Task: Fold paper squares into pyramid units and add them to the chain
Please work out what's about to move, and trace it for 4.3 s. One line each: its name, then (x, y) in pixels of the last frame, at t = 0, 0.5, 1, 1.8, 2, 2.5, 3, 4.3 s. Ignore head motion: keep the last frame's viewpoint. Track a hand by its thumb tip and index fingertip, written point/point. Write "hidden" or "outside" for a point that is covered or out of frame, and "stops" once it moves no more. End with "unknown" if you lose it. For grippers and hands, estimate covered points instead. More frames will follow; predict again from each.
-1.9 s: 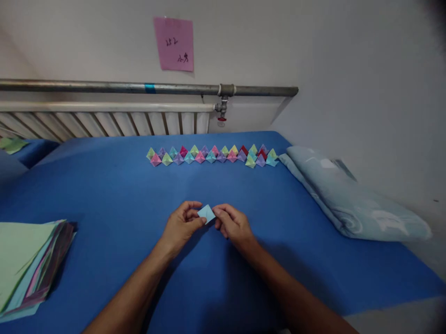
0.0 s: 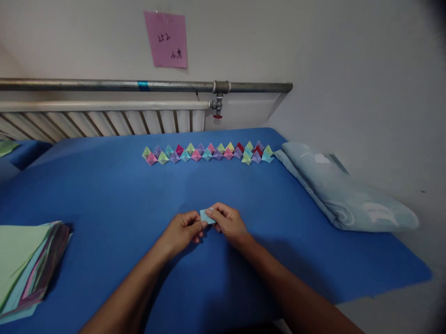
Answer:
light blue folded paper unit: (207, 215) (208, 216) (205, 211) (197, 212) (198, 215) (201, 226) stops
left hand: (211, 222)/(202, 229) (213, 223)/(201, 230) (210, 217)/(199, 226) (199, 211)/(194, 216) (200, 213)/(194, 217) (192, 224)/(195, 226) (198, 232)/(204, 227) (199, 223)/(198, 229)
right hand: (206, 210)/(208, 217) (208, 206)/(212, 218) (205, 212)/(210, 221) (203, 223)/(199, 216) (202, 224)/(196, 218) (210, 226)/(202, 227) (212, 230)/(202, 225) (208, 221)/(210, 226)

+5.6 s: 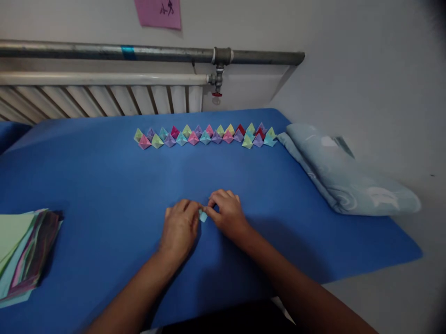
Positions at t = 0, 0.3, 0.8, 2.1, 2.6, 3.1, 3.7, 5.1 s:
light blue folded paper unit: (203, 214) (202, 212) (202, 212) (205, 212) (203, 199) (205, 196) (206, 197) (208, 209)
left hand: (196, 211)/(200, 211) (194, 225)/(202, 213) (193, 227)/(199, 213) (197, 209)/(202, 209) (204, 201)/(198, 193) (205, 199)/(199, 198) (208, 202)/(200, 206) (206, 214)/(207, 212)
right hand: (204, 206)/(209, 210) (204, 206)/(209, 209) (207, 208)/(209, 209) (213, 204)/(212, 202) (210, 197)/(210, 199) (205, 202)/(214, 208) (206, 199)/(207, 201) (215, 211)/(211, 213)

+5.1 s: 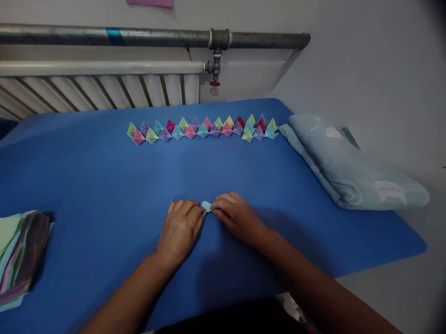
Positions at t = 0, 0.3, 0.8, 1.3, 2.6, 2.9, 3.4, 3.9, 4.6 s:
left hand: (204, 212)/(206, 210) (203, 208)/(202, 213) (201, 204)/(202, 211) (202, 203)/(201, 210) (202, 202)/(203, 206) (202, 202)/(205, 201) (197, 217)/(206, 205) (195, 224)/(204, 211) (196, 230)/(204, 214)
right hand: (213, 209)/(210, 210) (211, 206)/(213, 209) (211, 202)/(214, 207) (210, 204)/(212, 205) (215, 199)/(213, 204) (212, 200)/(212, 204) (208, 201)/(211, 204) (209, 203)/(212, 203) (206, 206)/(211, 204)

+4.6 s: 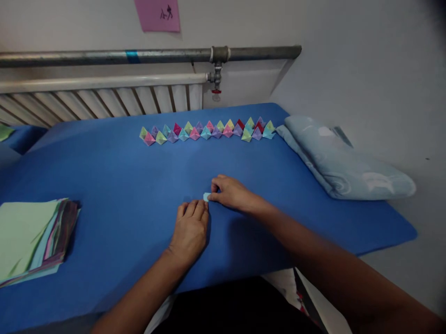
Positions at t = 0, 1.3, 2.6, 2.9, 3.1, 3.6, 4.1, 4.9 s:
light blue folded paper unit: (207, 197) (198, 183) (196, 176) (196, 179) (197, 179) (197, 180) (196, 177) (193, 175)
left hand: (201, 216)/(208, 204) (188, 180)/(193, 175) (191, 173)/(193, 176) (194, 176)/(195, 178) (194, 177)/(195, 179) (194, 177)/(196, 179) (187, 175)/(187, 179) (191, 177)/(190, 174)
right hand: (209, 197)/(213, 195) (203, 186)/(204, 185) (199, 179)/(194, 173) (198, 174)/(194, 175) (199, 175)/(197, 178) (200, 176)/(198, 179) (206, 174)/(204, 177) (203, 174)/(201, 178)

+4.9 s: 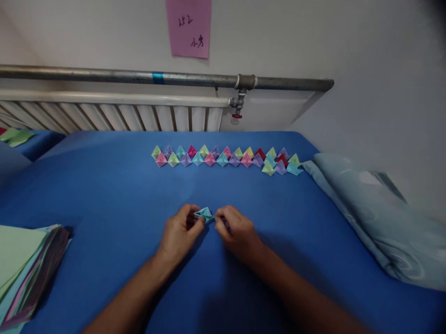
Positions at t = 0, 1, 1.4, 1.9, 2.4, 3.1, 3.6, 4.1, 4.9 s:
light blue folded paper unit: (205, 215) (207, 228) (207, 230) (198, 214) (204, 213) (201, 228) (204, 225) (207, 223) (208, 230)
left hand: (203, 217)/(201, 212) (200, 220)/(207, 208) (201, 223)/(210, 211) (196, 210)/(194, 206) (202, 211)/(199, 208) (200, 224)/(203, 217) (205, 218)/(204, 218) (203, 216)/(203, 220) (203, 219)/(204, 226)
right hand: (219, 217)/(215, 222) (211, 221)/(206, 225) (213, 221)/(212, 229) (207, 224)/(207, 215) (213, 215)/(211, 212) (211, 222)/(208, 221) (212, 217)/(210, 214) (210, 217)/(206, 216) (211, 218)/(206, 223)

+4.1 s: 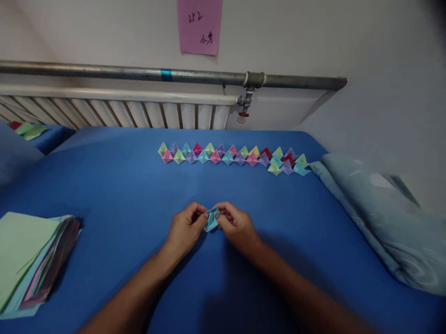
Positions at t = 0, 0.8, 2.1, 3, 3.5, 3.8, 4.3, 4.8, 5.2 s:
left hand: (208, 213)/(209, 216) (209, 216)/(209, 222) (196, 210)/(199, 207) (196, 217)/(201, 218) (206, 215)/(207, 214) (204, 215)/(208, 213) (199, 218)/(203, 216) (201, 216)/(205, 212) (200, 216)/(205, 212)
right hand: (216, 214)/(211, 213) (216, 215)/(211, 220) (225, 211)/(224, 214) (219, 210)/(219, 213) (211, 215)/(208, 213) (211, 214)/(207, 213) (210, 216)/(209, 215) (207, 215)/(204, 216) (211, 219)/(212, 220)

